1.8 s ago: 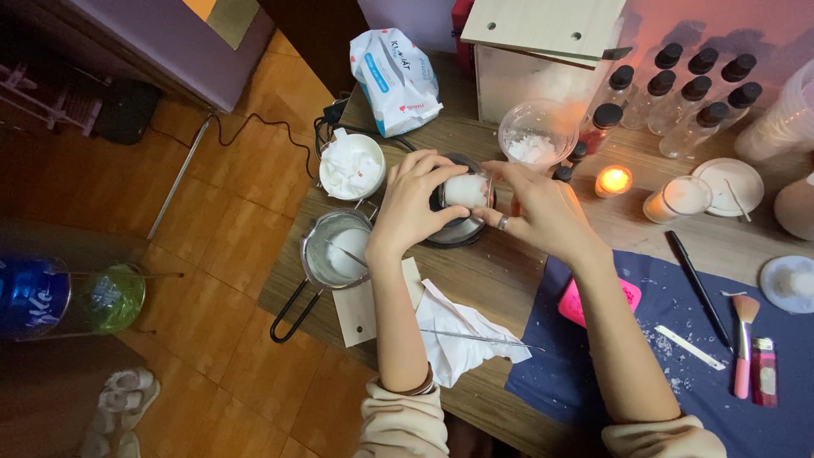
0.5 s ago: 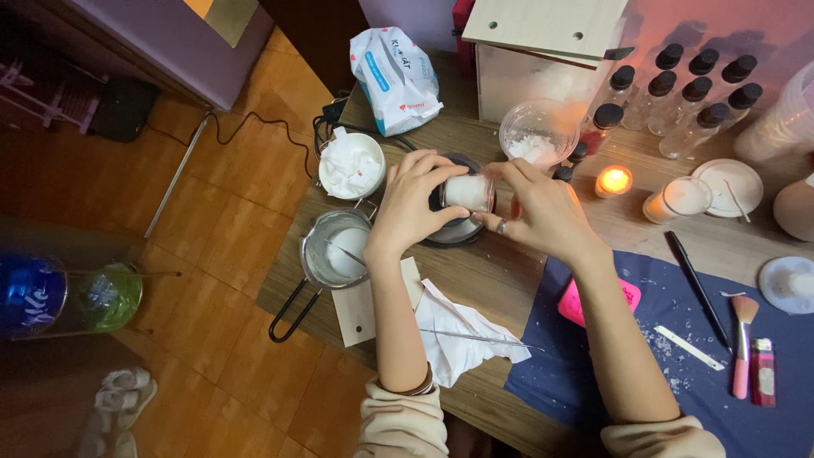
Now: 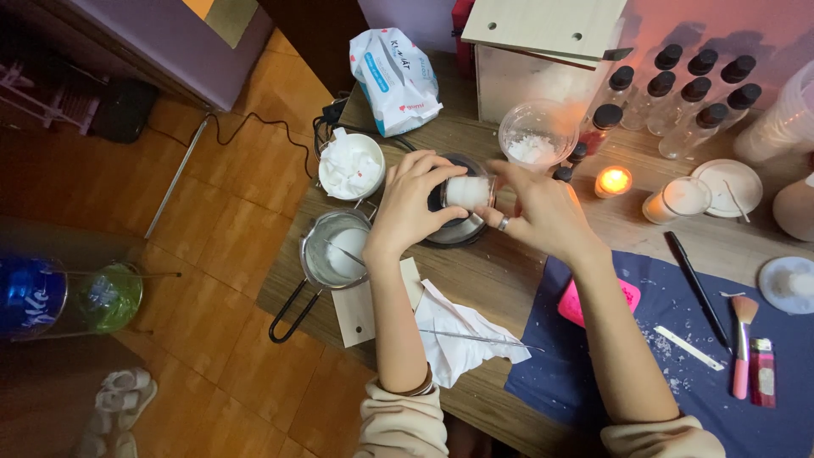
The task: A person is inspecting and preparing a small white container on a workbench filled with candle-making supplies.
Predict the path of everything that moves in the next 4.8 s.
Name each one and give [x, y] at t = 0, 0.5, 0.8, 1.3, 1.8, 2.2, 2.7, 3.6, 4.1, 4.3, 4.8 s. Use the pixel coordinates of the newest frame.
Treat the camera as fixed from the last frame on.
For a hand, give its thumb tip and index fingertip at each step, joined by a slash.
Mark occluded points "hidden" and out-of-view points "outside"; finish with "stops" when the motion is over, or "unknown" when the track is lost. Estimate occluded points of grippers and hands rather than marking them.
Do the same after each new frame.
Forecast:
small glass jar of white wax: [468, 192] [470, 193] [471, 192] [471, 190] [470, 191] [469, 192] [489, 203] [463, 212] [467, 179] [466, 181] [466, 187]
left hand: [464, 214]/[466, 174] [464, 215]/[466, 175] [464, 215]/[465, 175] [464, 214]/[465, 175] [463, 215]/[466, 175] [463, 216]/[464, 177] [497, 217]/[481, 174] [476, 227]/[457, 170] [448, 151]/[442, 164] [464, 192]/[464, 152] [462, 210]/[465, 169]
right hand: [480, 214]/[491, 169] [479, 219]/[493, 172] [484, 220]/[490, 177] [480, 211]/[493, 177] [480, 213]/[492, 167] [485, 218]/[484, 173] [489, 245]/[502, 166] [502, 203]/[468, 210] [479, 199]/[492, 160] [474, 201]/[486, 164] [476, 205]/[483, 166]

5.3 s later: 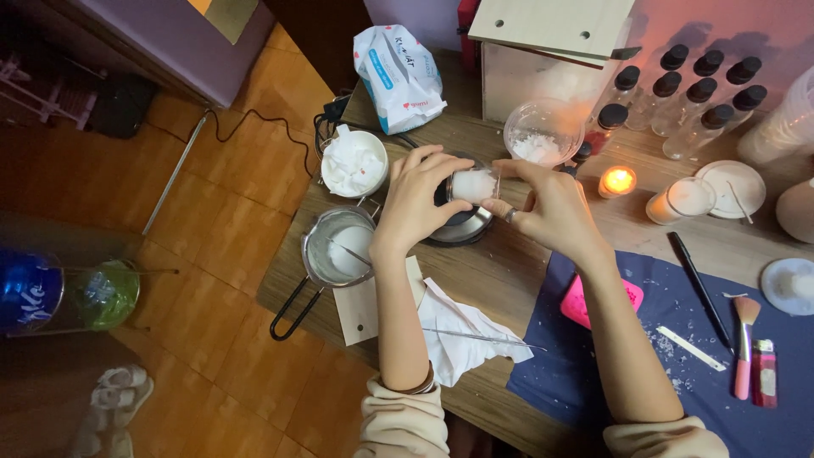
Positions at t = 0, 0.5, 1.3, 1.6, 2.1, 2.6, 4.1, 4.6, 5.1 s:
right hand: [488, 206]/[494, 170] [487, 195]/[494, 169] [492, 176]/[495, 177] [482, 215]/[491, 167] [484, 213]/[491, 169] [486, 197]/[492, 174] [487, 203]/[491, 170] [490, 196]/[496, 174] [494, 219]/[492, 170]

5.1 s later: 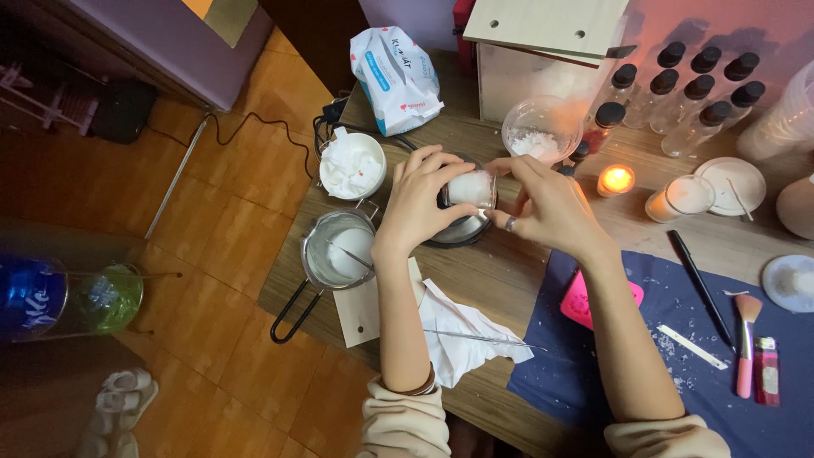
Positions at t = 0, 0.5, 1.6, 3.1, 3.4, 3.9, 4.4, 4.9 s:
right hand: [492, 219]/[489, 170] [488, 216]/[492, 172] [491, 188]/[500, 185] [486, 210]/[496, 176] [485, 200]/[498, 185] [492, 187]/[503, 201] [494, 225]/[495, 174] [488, 217]/[495, 176]

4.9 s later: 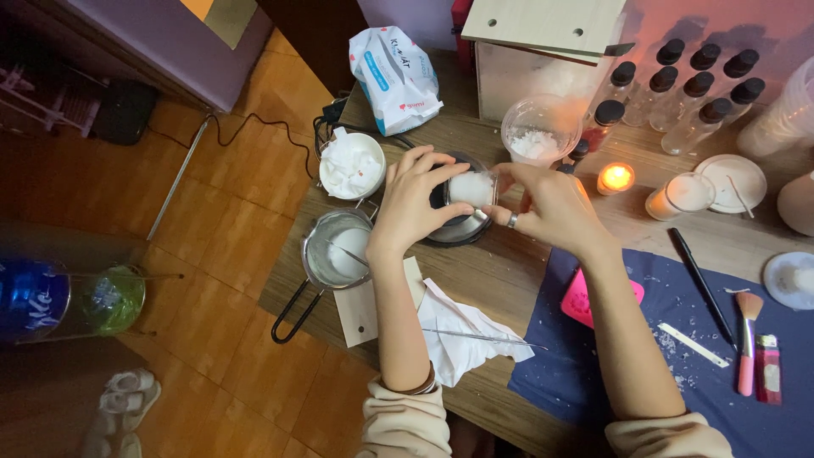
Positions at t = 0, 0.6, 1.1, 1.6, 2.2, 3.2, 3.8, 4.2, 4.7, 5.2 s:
right hand: [487, 215]/[494, 175] [488, 189]/[496, 188] [496, 221]/[493, 172] [485, 211]/[490, 171] [491, 184]/[499, 189] [485, 207]/[495, 177] [482, 213]/[506, 183] [495, 220]/[497, 170] [487, 213]/[494, 174] [484, 196]/[497, 184]

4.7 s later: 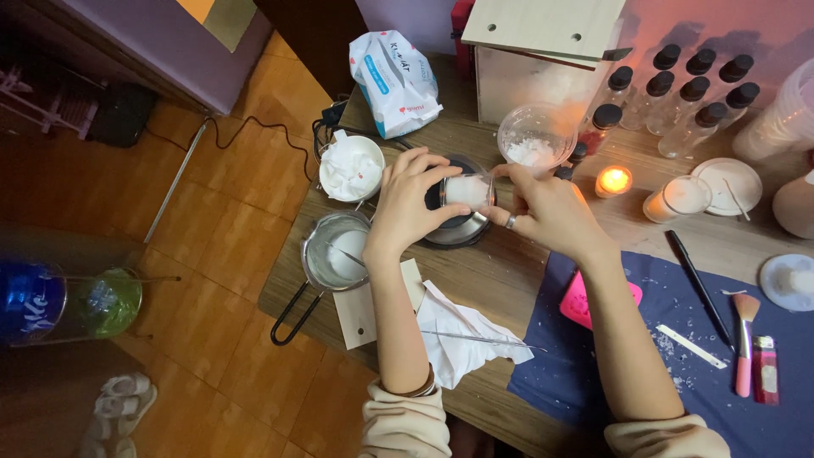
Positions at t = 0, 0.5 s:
right hand: [487, 214]/[494, 176] [483, 198]/[497, 186]

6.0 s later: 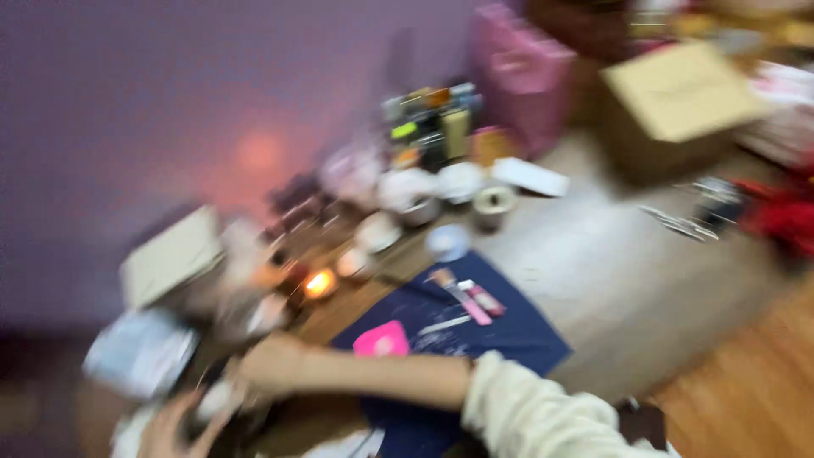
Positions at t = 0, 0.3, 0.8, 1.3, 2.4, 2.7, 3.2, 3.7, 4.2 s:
left hand: [220, 418]/[201, 392] [242, 411]/[214, 391] [231, 410]/[209, 393] [231, 410]/[209, 388] [218, 408]/[185, 383] [236, 406]/[213, 379] stops
right hand: [239, 400]/[258, 380] [258, 412]/[257, 373] [250, 403]/[224, 374] [247, 396]/[223, 368] [247, 395]/[225, 364] [248, 396]/[226, 366] [246, 399]/[218, 368] [245, 397]/[224, 366] [237, 400]/[230, 369]

